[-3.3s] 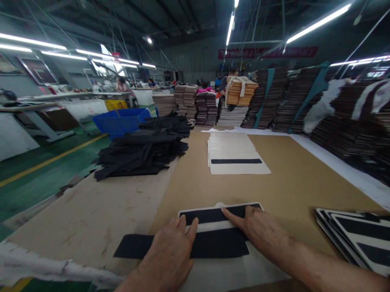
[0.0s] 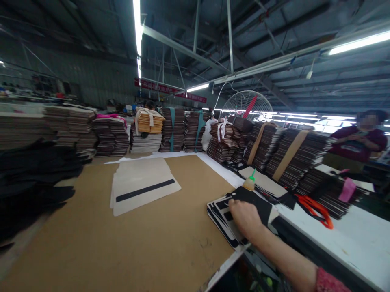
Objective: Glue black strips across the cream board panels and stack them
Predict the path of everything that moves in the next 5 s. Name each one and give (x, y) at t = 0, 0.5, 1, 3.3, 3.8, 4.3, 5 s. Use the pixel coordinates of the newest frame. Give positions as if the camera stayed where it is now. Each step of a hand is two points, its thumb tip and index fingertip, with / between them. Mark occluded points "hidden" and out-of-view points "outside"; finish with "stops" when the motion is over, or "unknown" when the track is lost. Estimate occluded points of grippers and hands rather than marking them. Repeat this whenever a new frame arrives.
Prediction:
bunch of black strips: hidden hidden (225, 188) (116, 217) outside outside outside
cream board panel with black back: (250, 211) (241, 213) (243, 213) hidden (221, 214) stops
cream board panel with black back: (145, 185) (145, 185) (145, 185) (148, 187) (138, 250) (134, 281) (134, 281)
right hand: (239, 204)/(234, 206) (255, 200)/(257, 193) (281, 208)/(278, 208) (169, 189)/(171, 192) (186, 269)/(183, 246) outside outside/(130, 261)

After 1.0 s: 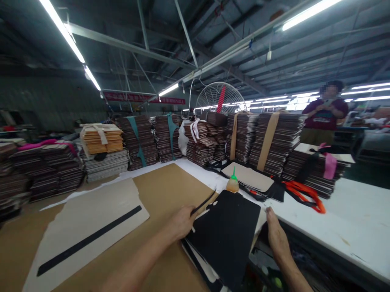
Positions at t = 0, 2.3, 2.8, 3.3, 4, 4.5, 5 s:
bunch of black strips: (201, 204) outside hidden hidden hidden hidden hidden
cream board panel with black back: (227, 234) hidden (198, 246) stops
cream board panel with black back: (91, 227) (92, 237) outside outside stops
left hand: (203, 209)/(204, 212) outside unknown
right hand: (269, 212)/(268, 208) (124, 230)/(134, 228) outside unknown

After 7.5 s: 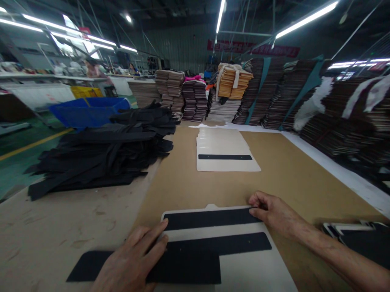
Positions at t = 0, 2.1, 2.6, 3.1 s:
bunch of black strips: (160, 267) hidden hidden (171, 217)
cream board panel with black back: (219, 250) (269, 277) hidden hidden
black strip: (213, 218) (221, 224) outside (381, 239)
right hand: (251, 211)/(254, 209) (258, 224)/(259, 194) outside (359, 197)/(346, 187)

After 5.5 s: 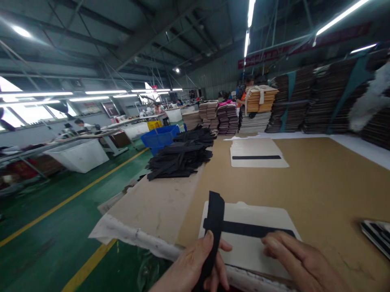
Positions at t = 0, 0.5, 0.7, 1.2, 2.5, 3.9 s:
bunch of black strips: (213, 234) (226, 228) (226, 229) (182, 239) (210, 230) (203, 235)
black strip: hidden (232, 215) (236, 220) (305, 208) (239, 212) (241, 209)
left hand: (211, 229)/(230, 248) (231, 233)/(236, 277) (232, 233)/(241, 270) (191, 238)/(187, 245) (198, 236)/(210, 221) (193, 232)/(209, 220)
right hand: (270, 244)/(267, 258) (240, 226)/(235, 205) (238, 234)/(230, 223) (280, 171)/(279, 179) (218, 207)/(215, 206) (279, 210)/(283, 210)

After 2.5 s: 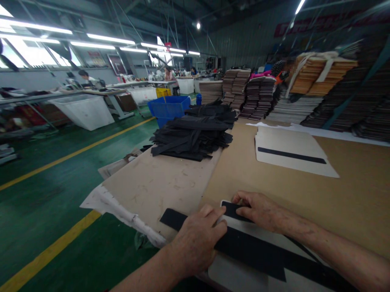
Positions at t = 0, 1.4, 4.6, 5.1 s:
bunch of black strips: (225, 241) (214, 241) (259, 157) (241, 206)
cream board panel with black back: (291, 151) (291, 151) (292, 148) (285, 195)
black strip: (271, 229) (269, 221) hidden hidden
left hand: (210, 245)/(226, 228) (201, 235)/(222, 223) (260, 161)/(257, 160) (237, 211)/(250, 206)
right hand: (238, 212)/(234, 210) (327, 237)/(333, 238) unknown

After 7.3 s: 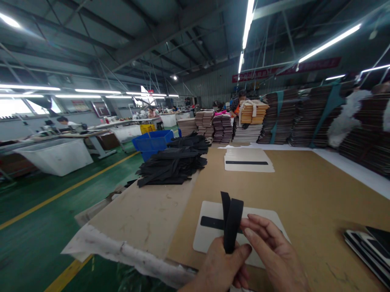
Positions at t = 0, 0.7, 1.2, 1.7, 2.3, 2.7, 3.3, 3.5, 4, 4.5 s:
bunch of black strips: (230, 234) (188, 238) (206, 228) (208, 230) (208, 228) (204, 228) (201, 229) (202, 229) (206, 220) (207, 222)
black strip: (235, 221) (334, 217) (258, 217) (254, 221) (253, 223) (250, 221) (244, 227) (244, 227) (232, 223) (232, 223)
left hand: (252, 241)/(247, 270) (191, 231)/(190, 239) (200, 227)/(210, 219) (203, 227)/(209, 220) (200, 231)/(206, 222) (193, 228)/(208, 220) (193, 226)/(208, 218) (193, 226)/(207, 218) (202, 221)/(214, 208) unknown
right hand: (248, 230)/(247, 218) (285, 171)/(286, 178) (221, 203)/(223, 203) (216, 206)/(214, 205) (217, 207)/(214, 206) (266, 208)/(266, 208) (272, 215)/(274, 212) (273, 215)/(274, 211) (259, 222)/(239, 210) (286, 226)/(267, 213)

